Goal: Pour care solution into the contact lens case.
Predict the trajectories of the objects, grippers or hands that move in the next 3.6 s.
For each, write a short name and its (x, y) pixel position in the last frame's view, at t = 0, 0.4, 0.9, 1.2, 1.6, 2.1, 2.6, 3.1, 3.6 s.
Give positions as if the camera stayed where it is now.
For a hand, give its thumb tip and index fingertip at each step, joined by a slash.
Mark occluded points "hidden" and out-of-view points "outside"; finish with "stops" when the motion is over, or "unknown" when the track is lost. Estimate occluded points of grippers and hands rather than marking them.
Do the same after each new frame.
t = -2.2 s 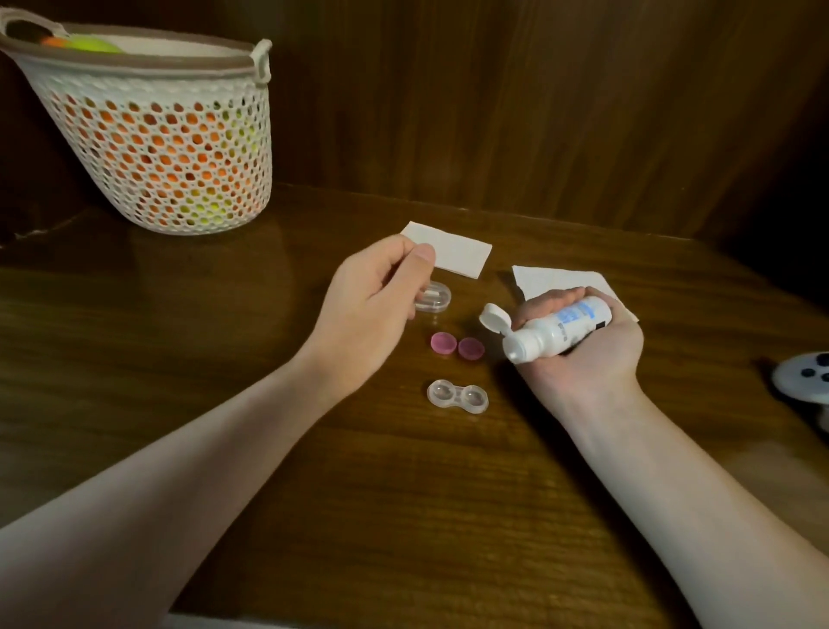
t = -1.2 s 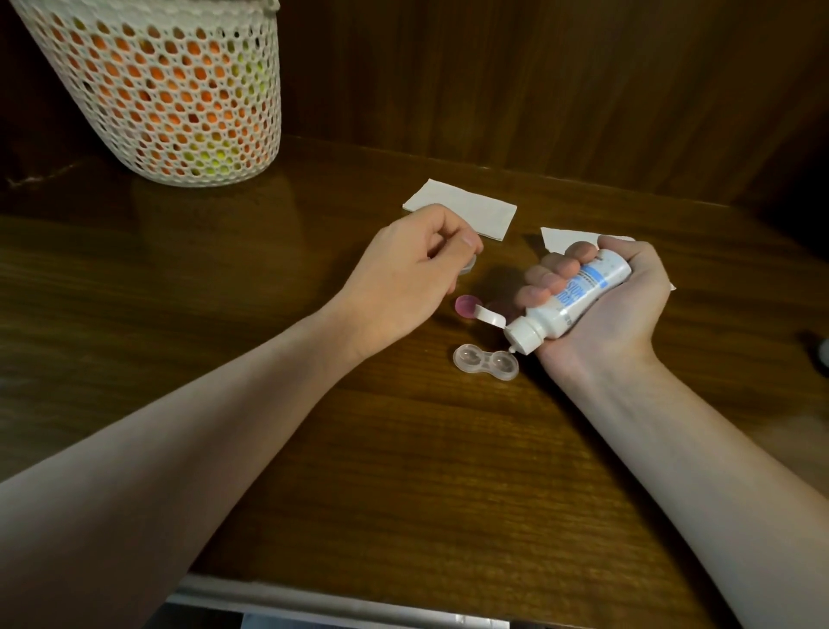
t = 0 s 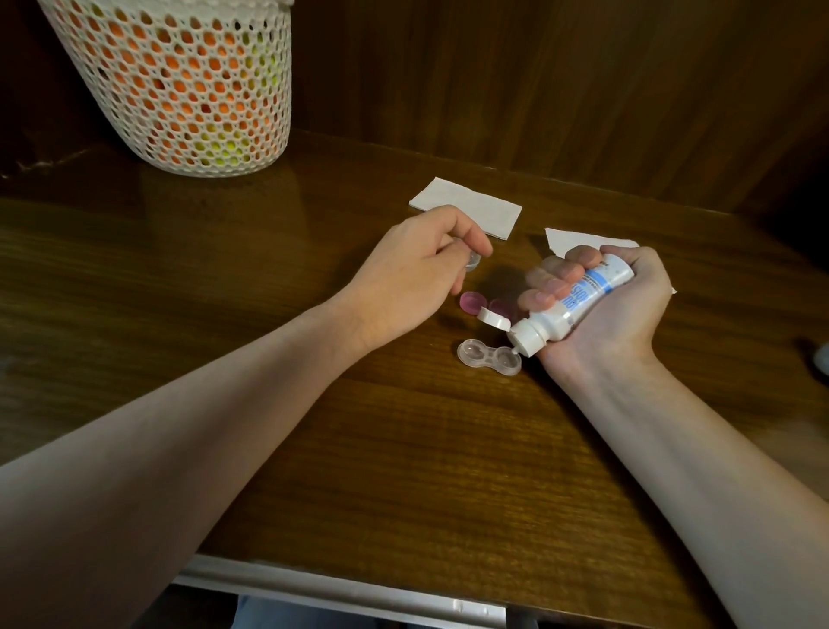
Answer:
white solution bottle with blue label: (573, 303) (573, 304) (572, 304) (572, 305) (575, 299) (555, 275) (545, 279) stops
left hand: (458, 243)/(486, 250) (459, 246)/(487, 253) (459, 246)/(486, 254) (458, 246)/(487, 255) (466, 242)/(483, 233) (452, 211)/(445, 261) stops
right hand: (592, 244)/(586, 264) (599, 246)/(587, 264) (597, 248)/(587, 265) (597, 250)/(588, 266) (603, 243)/(590, 259) (576, 214)/(565, 237) (563, 216)/(554, 240) stops

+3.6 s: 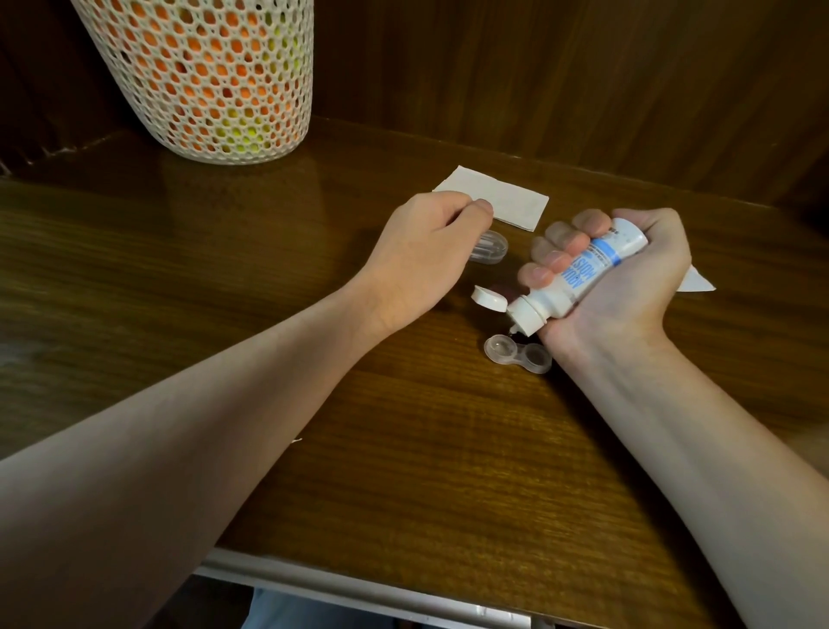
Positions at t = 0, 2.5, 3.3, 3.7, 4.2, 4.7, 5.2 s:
white solution bottle with blue label: (579, 275) (637, 263) (603, 289) stops
left hand: (485, 203)/(478, 252) (492, 209)/(479, 261) (494, 219)/(481, 269) (495, 217)/(480, 268) (495, 217)/(483, 269) stops
right hand: (601, 211)/(592, 234) (656, 205)/(661, 213) (621, 226)/(618, 250) stops

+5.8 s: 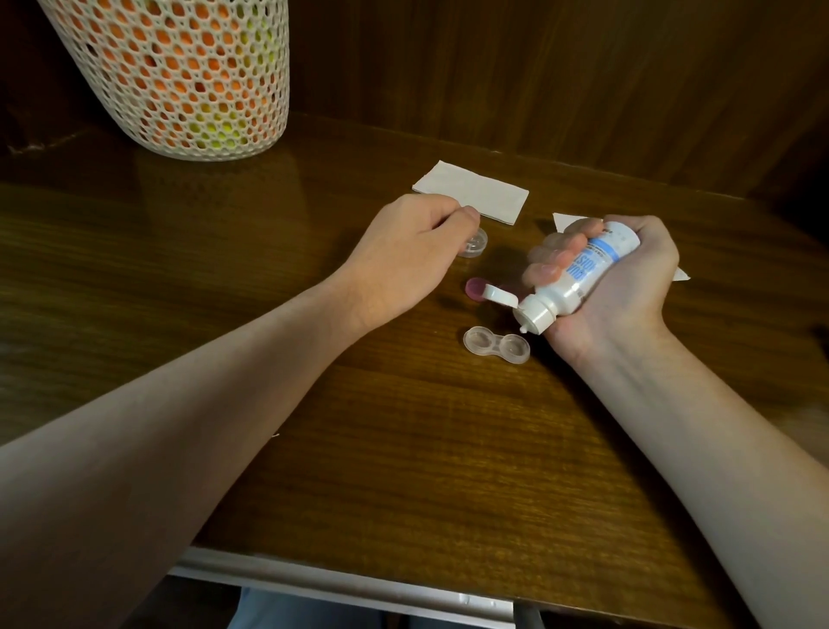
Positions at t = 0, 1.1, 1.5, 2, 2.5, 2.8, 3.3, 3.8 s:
white solution bottle with blue label: (579, 275) (544, 253) (544, 253) (546, 252) stops
right hand: (594, 216)/(590, 236) (555, 187)/(548, 209) (555, 187)/(548, 208) (560, 185)/(553, 206) (558, 184)/(551, 206) (560, 182)/(554, 206) (554, 185)/(553, 201) (561, 187)/(562, 201)

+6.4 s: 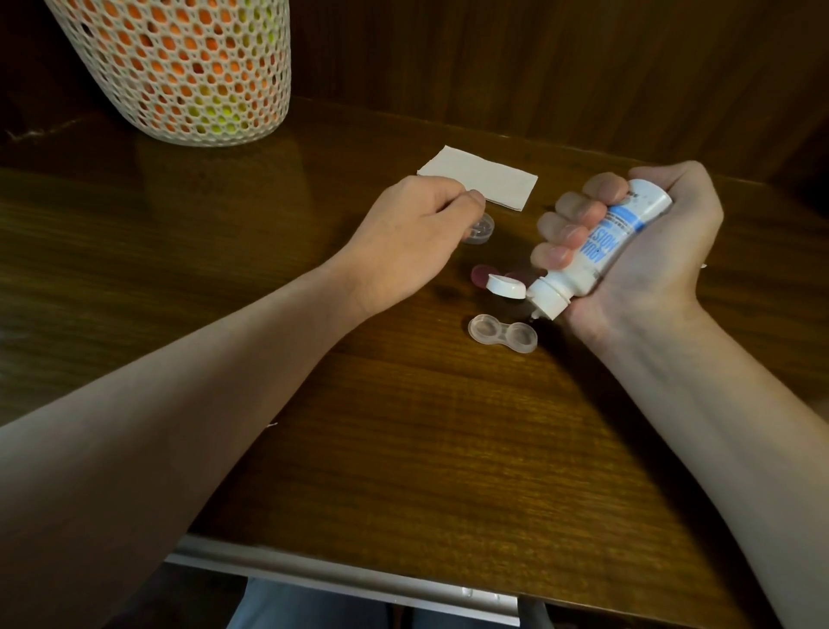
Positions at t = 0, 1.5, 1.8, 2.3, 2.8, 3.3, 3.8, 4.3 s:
white solution bottle with blue label: (601, 246) (596, 249) (598, 249) (593, 250) (567, 229) (549, 238) (556, 236) (559, 235)
right hand: (617, 183)/(619, 195) (615, 175)/(605, 205) (615, 176)/(605, 204) (610, 183)/(600, 204) (583, 156)/(577, 177) (564, 163)/(551, 192) (575, 161)/(560, 187) (576, 168)/(571, 186)

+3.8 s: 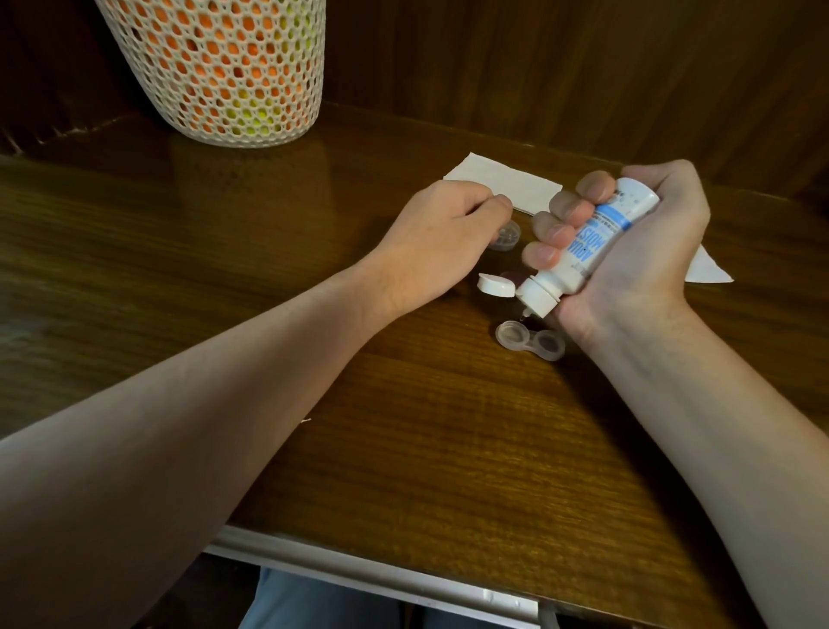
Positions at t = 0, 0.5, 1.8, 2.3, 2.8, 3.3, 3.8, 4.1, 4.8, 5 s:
white solution bottle with blue label: (588, 245) (590, 244) (590, 245) (585, 245) (637, 254) (625, 258) (627, 257) (626, 258) (632, 249) (635, 214)
left hand: (503, 199)/(492, 246) (502, 199)/(491, 246) (503, 200)/(494, 245) (503, 200)/(494, 247) (518, 207)/(506, 257) (516, 208)/(503, 258) (516, 208)/(502, 256) (516, 208)/(505, 255) (516, 206)/(504, 256) (505, 198)/(494, 246)
right hand: (609, 172)/(596, 197) (609, 179)/(605, 197) (603, 185)/(610, 190) (610, 174)/(600, 199) (655, 180)/(649, 201) (646, 182)/(635, 211) (648, 182)/(636, 212) (647, 183)/(636, 212) (655, 178)/(639, 203) (661, 133)/(645, 162)

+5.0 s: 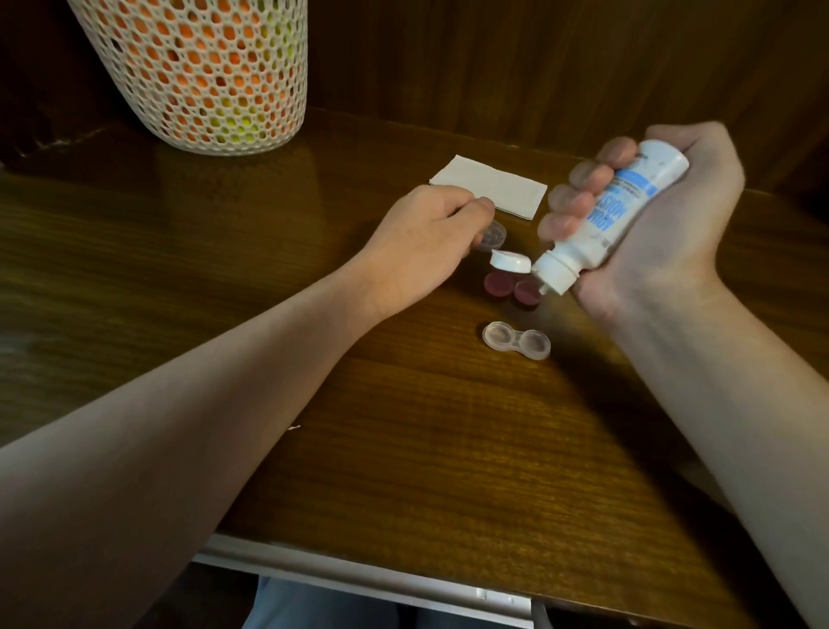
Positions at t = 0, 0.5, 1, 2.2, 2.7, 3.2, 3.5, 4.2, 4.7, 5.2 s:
white solution bottle with blue label: (613, 214) (574, 241) (573, 241) (578, 236) (604, 202) (539, 162) (500, 176) (497, 187) (501, 182) (648, 197)
left hand: (488, 201)/(479, 249) (485, 202)/(475, 247) (489, 201)/(481, 249) (487, 198)/(479, 245) (541, 201)/(536, 150) (522, 159)/(489, 83) (492, 121)/(452, 31) (479, 139)/(485, 81) (482, 131)/(496, 64) (641, 166)/(652, 103)
right hand: (635, 135)/(619, 164) (593, 169)/(577, 195) (590, 172)/(580, 194) (605, 161)/(591, 196) unknown

